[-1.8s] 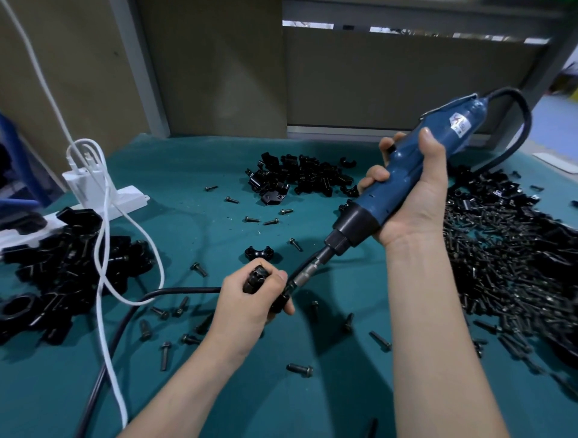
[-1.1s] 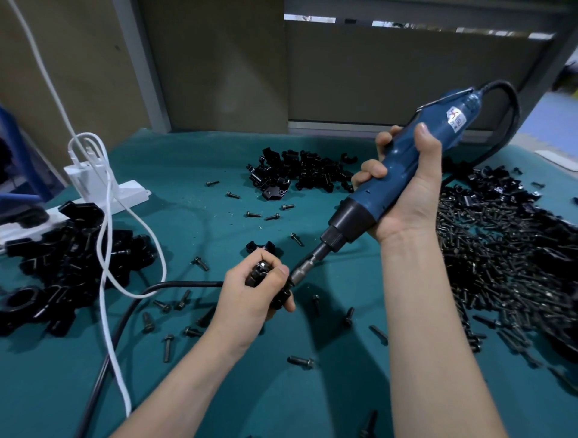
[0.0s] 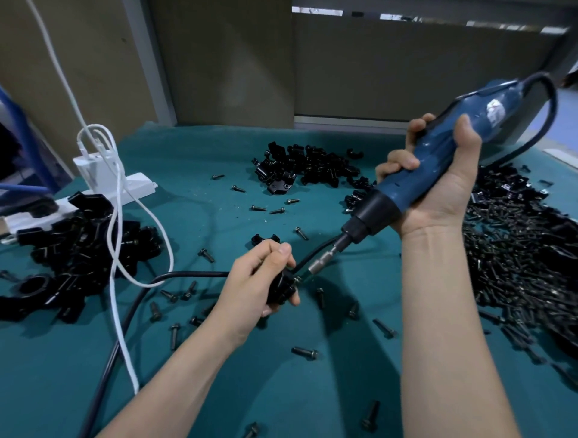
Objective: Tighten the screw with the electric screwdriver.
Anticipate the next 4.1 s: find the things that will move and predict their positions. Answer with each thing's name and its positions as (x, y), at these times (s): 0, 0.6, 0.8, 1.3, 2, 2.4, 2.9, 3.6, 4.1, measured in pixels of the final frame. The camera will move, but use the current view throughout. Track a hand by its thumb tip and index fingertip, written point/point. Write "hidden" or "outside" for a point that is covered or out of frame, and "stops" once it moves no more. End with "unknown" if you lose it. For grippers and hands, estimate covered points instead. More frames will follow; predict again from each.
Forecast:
blue electric screwdriver: (430, 159) (403, 161) (411, 155) (412, 170) (419, 162) (444, 157) (459, 157) (411, 148) (404, 152)
black plastic clamp assembly: (280, 287) (276, 290) (280, 295) (284, 303) (289, 316) (293, 288) (284, 277) (277, 276) (274, 274)
left hand: (287, 246)/(290, 265) (291, 252)/(290, 280) (293, 261)/(295, 286) unknown
right hand: (455, 121)/(426, 122) (418, 119)/(393, 124) (430, 116)/(399, 113) (438, 129)/(409, 116) (433, 124)/(402, 112) (476, 122)/(440, 111) (491, 122)/(462, 111) (429, 109)/(409, 107) (411, 114)/(398, 116)

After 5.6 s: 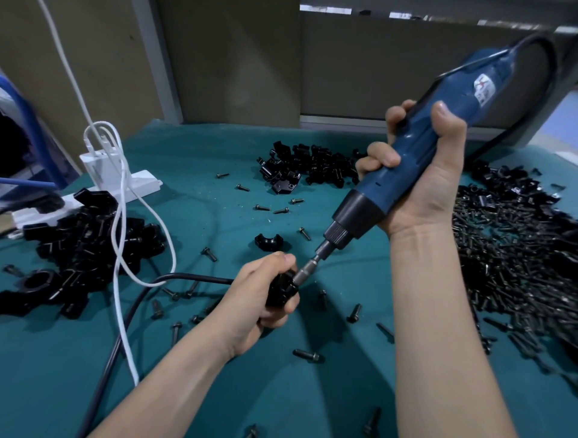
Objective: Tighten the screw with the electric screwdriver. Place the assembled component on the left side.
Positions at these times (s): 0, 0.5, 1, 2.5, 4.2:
blue electric screwdriver: (413, 152) (409, 154) (413, 146) (376, 236) (363, 240)
black plastic clamp assembly: (282, 289) (280, 290) (280, 292) (279, 272) hidden
left hand: (299, 261)/(286, 281) (298, 249)/(286, 281) (297, 256)/(302, 294) (278, 242)/(289, 247) (245, 155)/(238, 107)
right hand: (423, 109)/(404, 111) (410, 105)/(401, 113) (426, 108)/(398, 107) (378, 190)/(364, 214) (352, 206)/(354, 207)

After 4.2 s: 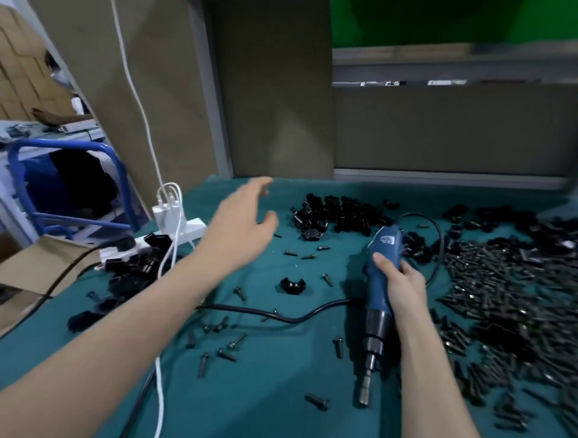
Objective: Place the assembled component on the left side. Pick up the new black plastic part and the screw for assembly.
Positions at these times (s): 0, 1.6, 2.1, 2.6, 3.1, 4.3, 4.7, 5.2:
black plastic clamp body: hidden (453, 232) (334, 321) (372, 321) (350, 333) (352, 339) (350, 342) (348, 346)
black plastic clamp cap: hidden (454, 199) (314, 318) (313, 322) (330, 326) (341, 327) stops
left hand: (269, 210)/(266, 173) (451, 180)/(461, 193) (324, 299)/(334, 305) (341, 341)/(328, 311) (339, 350)/(341, 322) (335, 349)/(342, 324) (337, 352)/(341, 325) (340, 352)/(348, 322)
right hand: (371, 255)/(376, 256) (433, 229)/(473, 202) (332, 334)/(317, 290) (378, 308)/(367, 304) (342, 337)/(340, 307) (347, 348)/(343, 316) (348, 351)/(349, 322) (438, 287)/(438, 277)

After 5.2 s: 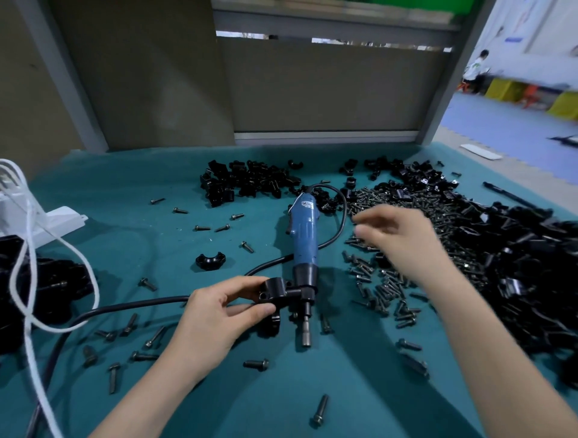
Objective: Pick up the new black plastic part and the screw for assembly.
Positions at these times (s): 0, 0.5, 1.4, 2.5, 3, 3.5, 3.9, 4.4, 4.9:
black plastic clamp body: (281, 303) (282, 301) (267, 319) (277, 302) stops
dark metal hex screw: hidden hidden hidden hidden hidden (318, 231) (291, 263) (283, 273) (285, 275)
left hand: (275, 310)/(277, 280) (275, 308)/(277, 280) (275, 307)/(271, 310) (270, 311)/(272, 290) (273, 313)/(275, 289) (273, 310)/(274, 282) stops
right hand: (349, 229)/(348, 220) (386, 225)/(396, 228) (271, 288)/(251, 292) (434, 214)/(417, 210) (426, 215)/(422, 220) (320, 234)/(306, 217) (288, 268)/(284, 261) (281, 280)/(280, 271) (284, 272)/(280, 280)

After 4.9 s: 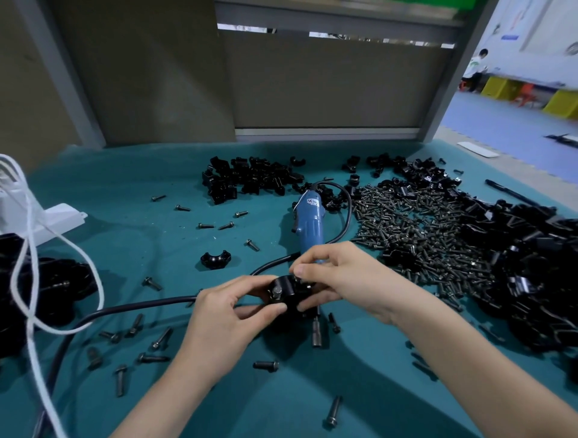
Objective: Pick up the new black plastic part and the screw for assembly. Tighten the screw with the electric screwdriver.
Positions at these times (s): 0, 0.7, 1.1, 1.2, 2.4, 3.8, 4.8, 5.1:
blue electric screwdriver: (311, 237) (311, 237) (311, 237) (311, 237) (324, 230) (349, 173) (337, 168) (334, 166)
black plastic clamp body: (291, 300) (281, 297) (252, 295) (251, 296) (244, 289) (246, 296) stops
black plastic clamp cap: (284, 289) (277, 287) (251, 280) (250, 280) (236, 280) (243, 289) stops
dark metal hex screw: (275, 291) (269, 291) (245, 277) (245, 278) (230, 272) (249, 278) (245, 285) (245, 286)
dark metal hex screw: (294, 275) (290, 276) (272, 271) (271, 271) hidden (259, 283) stops
left hand: (283, 309)/(284, 283) (296, 301)/(290, 265) (282, 287)/(277, 275) (279, 284)/(274, 278) (254, 271)/(257, 281) (266, 286)/(250, 298) stops
right hand: (293, 271)/(290, 279) (287, 267)/(289, 275) (266, 265)/(269, 279) (263, 263)/(268, 278) (300, 216)/(307, 222) (335, 140)/(334, 147) (322, 141)/(327, 149) (317, 141)/(323, 148)

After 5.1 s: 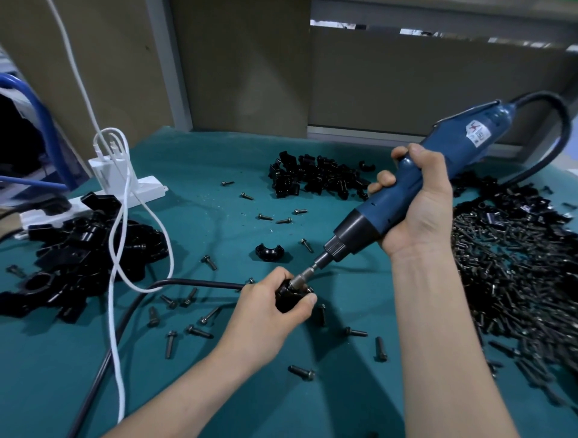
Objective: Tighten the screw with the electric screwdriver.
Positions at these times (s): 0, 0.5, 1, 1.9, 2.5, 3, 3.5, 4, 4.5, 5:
blue electric screwdriver: (415, 179) (411, 181) (422, 177) (442, 188) (432, 187) (425, 191) (416, 193) (413, 192) (418, 195) (421, 221)
black plastic clamp body: (292, 299) (292, 298) (300, 334) (286, 318) (285, 321) (285, 329) (282, 328) (281, 325) hidden hidden
black plastic clamp cap: (290, 292) (290, 292) (300, 312) (308, 310) (307, 315) (304, 320) (301, 319) (299, 316) hidden hidden
left hand: (315, 295)/(295, 302) (314, 296)/(294, 301) (331, 326)/(326, 331) (315, 305)/(313, 315) (313, 291)/(316, 327) (315, 298)/(316, 323) (316, 301)/(314, 321) (315, 299)/(315, 315) unknown
right hand: (400, 148)/(408, 157) (396, 152)/(399, 159) (421, 138)/(411, 133) (453, 151)/(440, 148) (439, 150)/(430, 150) (431, 153)/(423, 155) (422, 154)/(413, 157) (420, 152)/(411, 155) (426, 156)/(416, 156) (436, 187)/(426, 183)

